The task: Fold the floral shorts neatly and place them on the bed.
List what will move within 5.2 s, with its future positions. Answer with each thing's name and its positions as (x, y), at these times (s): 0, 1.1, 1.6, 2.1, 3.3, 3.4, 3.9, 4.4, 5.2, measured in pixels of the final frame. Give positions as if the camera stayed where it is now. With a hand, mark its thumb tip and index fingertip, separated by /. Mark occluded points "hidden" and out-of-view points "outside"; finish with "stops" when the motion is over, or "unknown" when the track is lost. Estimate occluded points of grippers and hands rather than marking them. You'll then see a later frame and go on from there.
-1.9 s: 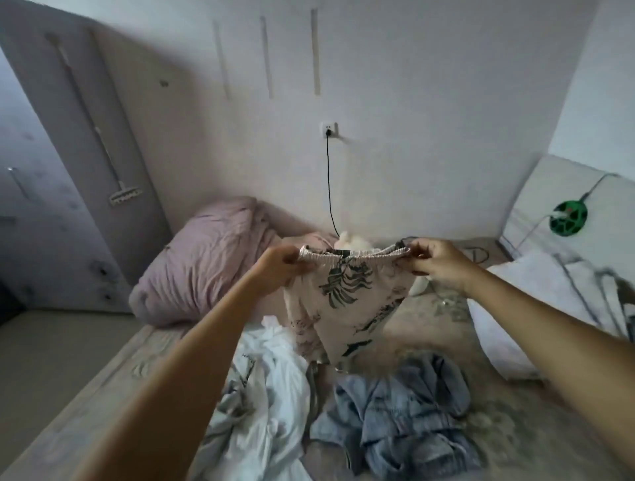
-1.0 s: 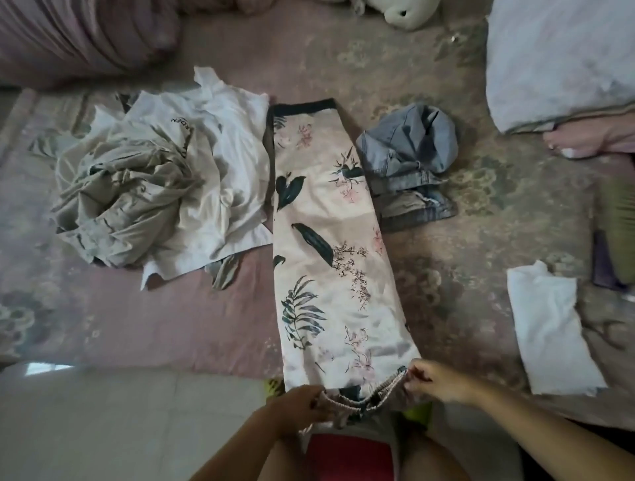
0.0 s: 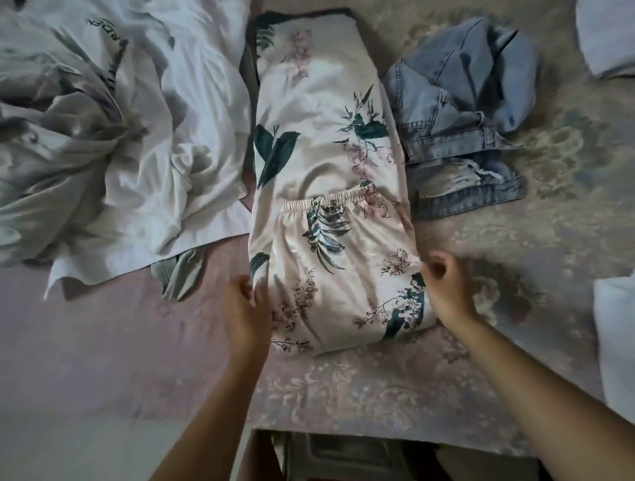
pink floral satin shorts: (332, 198) (330, 189) (331, 198) (329, 202) (329, 205) (330, 203) (352, 150) hidden hidden
left hand: (257, 273)/(259, 280) (253, 248)/(256, 257) (276, 316)/(272, 324) (294, 311)/(280, 303) (298, 331)/(283, 331) (295, 340)/(281, 342) (199, 219)/(192, 233) unknown
right hand: (419, 258)/(428, 251) (408, 228)/(420, 219) (423, 282)/(421, 286) (409, 285)/(414, 280) (395, 309)/(405, 302) (400, 320)/(407, 312) (620, 179)/(523, 166) unknown

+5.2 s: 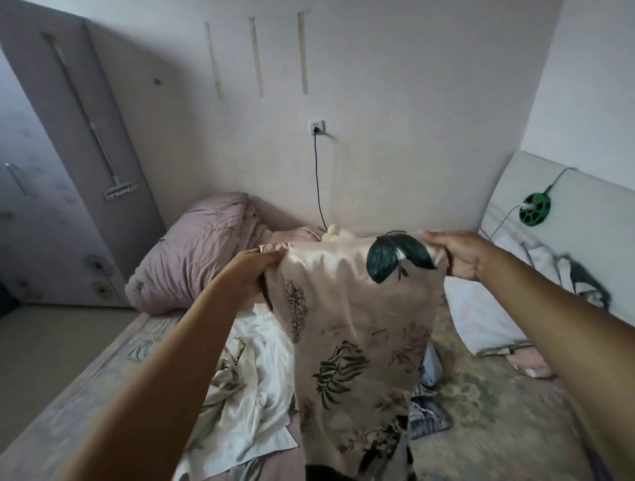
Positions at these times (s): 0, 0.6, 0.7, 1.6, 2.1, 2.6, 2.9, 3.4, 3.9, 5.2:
pink floral satin shorts: (357, 337) (365, 317) (363, 311) (357, 334) (353, 324) (351, 328) (343, 330) (339, 328) (347, 364) (332, 432)
left hand: (289, 252)/(288, 257) (281, 226)/(271, 229) (283, 232)/(268, 218) (275, 242)/(273, 228) (285, 247)/(280, 223) (279, 234)/(270, 222) (276, 244)/(271, 230) (270, 254)/(263, 248) (271, 295)/(263, 292) (286, 379)/(279, 380)
right hand: (416, 237)/(413, 244) (434, 220)/(437, 221) (430, 230)/(429, 216) (430, 235)/(430, 213) (423, 235)/(426, 215) (424, 221)/(430, 212) (419, 254)/(418, 238) (415, 253)/(421, 255) (422, 288)/(425, 289) (367, 368)/(371, 371)

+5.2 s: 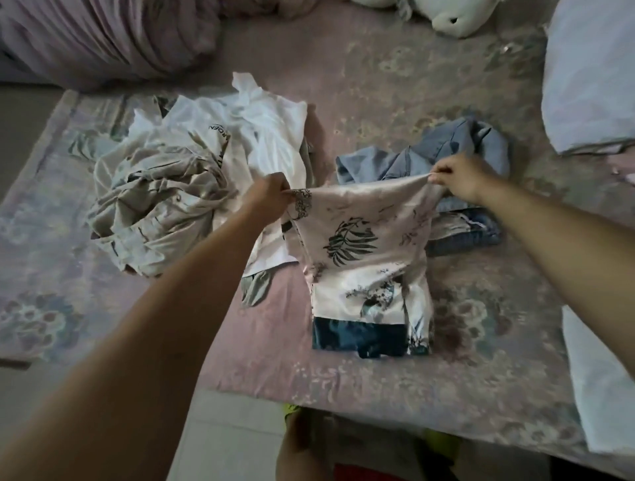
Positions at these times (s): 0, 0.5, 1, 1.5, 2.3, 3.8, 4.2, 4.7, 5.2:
pink floral satin shorts: (365, 263) (362, 274) (357, 286) (358, 284) (373, 292) (375, 319) (374, 327) (372, 325) (374, 333)
left hand: (294, 194)/(283, 195) (305, 277)/(299, 277) (313, 331)/(315, 316) (327, 326)/(341, 308) (369, 351)/(367, 331) (345, 362)/(353, 343) (357, 391)/(357, 363) (349, 380)/(349, 355) (345, 388)/(346, 380)
right hand: (428, 177)/(431, 182) (426, 279)/(422, 271) (415, 328)/(409, 319) (381, 349)/(377, 315) (421, 340)/(414, 328) (413, 358)/(394, 343) (394, 399)/(391, 361) (391, 387)/(390, 356) (403, 387)/(398, 380)

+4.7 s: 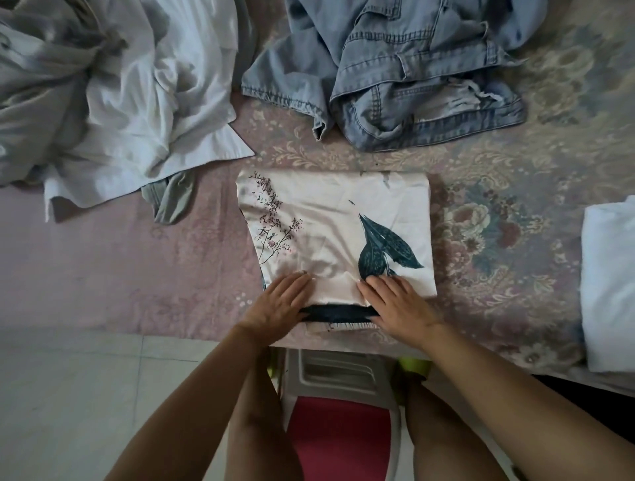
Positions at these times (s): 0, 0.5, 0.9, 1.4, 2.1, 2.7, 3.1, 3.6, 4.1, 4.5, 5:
pink floral satin shorts: (340, 243) (343, 253) (340, 250) (341, 249) (339, 245) (410, 228) (380, 280) (352, 237) (349, 249) stops
left hand: (310, 312)/(311, 282) (304, 322)/(305, 312) (329, 327)/(330, 285) (339, 310)/(326, 279) (323, 308)/(318, 292) (340, 167)/(347, 156) (342, 229)/(330, 220) (314, 196)/(326, 165) (307, 285)/(349, 248) (330, 301)/(331, 248) (346, 265)/(337, 229)
right hand: (364, 317)/(364, 281) (379, 317)/(373, 309) (369, 328)/(349, 285) (378, 303)/(354, 284) (369, 334)/(362, 270) (500, 195)/(462, 191) (453, 242)/(447, 242) (401, 180)/(382, 158) (413, 289)/(397, 262) (401, 299)/(381, 246) (359, 264)/(362, 236)

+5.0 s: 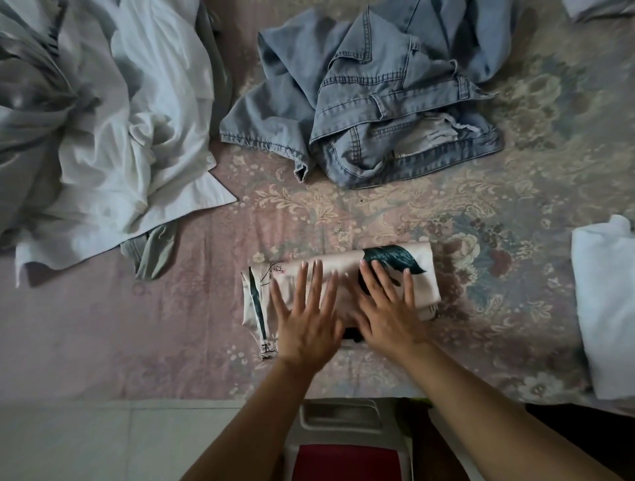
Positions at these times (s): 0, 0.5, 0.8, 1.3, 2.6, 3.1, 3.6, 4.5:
pink floral satin shorts: (340, 293) (340, 290) (339, 295) (394, 287) (385, 282) (387, 286) (392, 280) (387, 279)
left hand: (339, 310)/(327, 272) (332, 296)/(320, 265) (295, 287)/(248, 269) (377, 287)/(367, 241) (404, 289)/(387, 254) (406, 297)/(389, 261) (388, 291)/(374, 259) (386, 339)/(380, 280)
right hand: (352, 307)/(352, 276) (344, 300)/(351, 267) (334, 315)/(337, 286) (434, 277)/(421, 271) (420, 258)/(427, 255) (399, 234)/(404, 228) (389, 277)/(390, 248) (405, 307)/(401, 269)

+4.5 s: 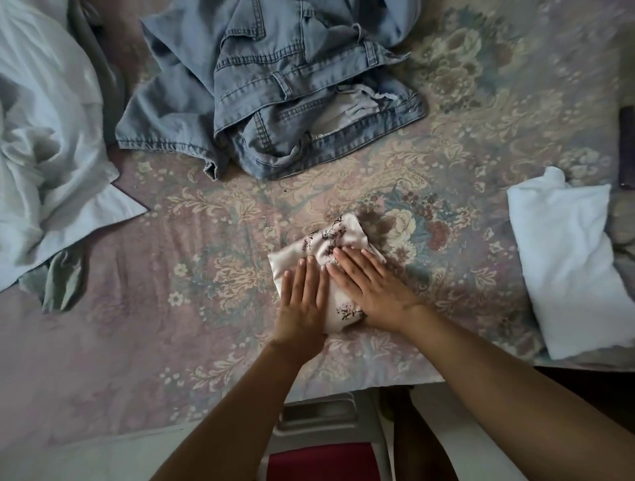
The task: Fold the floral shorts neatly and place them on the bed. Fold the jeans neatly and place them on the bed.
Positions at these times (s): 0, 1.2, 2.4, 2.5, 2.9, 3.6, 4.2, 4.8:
pink floral satin shorts: (329, 270) outside outside outside outside outside outside hidden
light blue jeans: (278, 79) (278, 79) (278, 79) (278, 79) (278, 79) (281, 62) outside hidden
left hand: (334, 333)/(318, 272) outside (511, 263)/(514, 222) (411, 248)/(405, 206) (273, 248)/(252, 210) (276, 245)/(248, 205) (212, 93)/(147, 21) unknown
right hand: (350, 296)/(336, 257) outside (542, 290)/(563, 257) (465, 272)/(463, 254) (324, 191)/(317, 157) (278, 79)/(274, 75) unknown

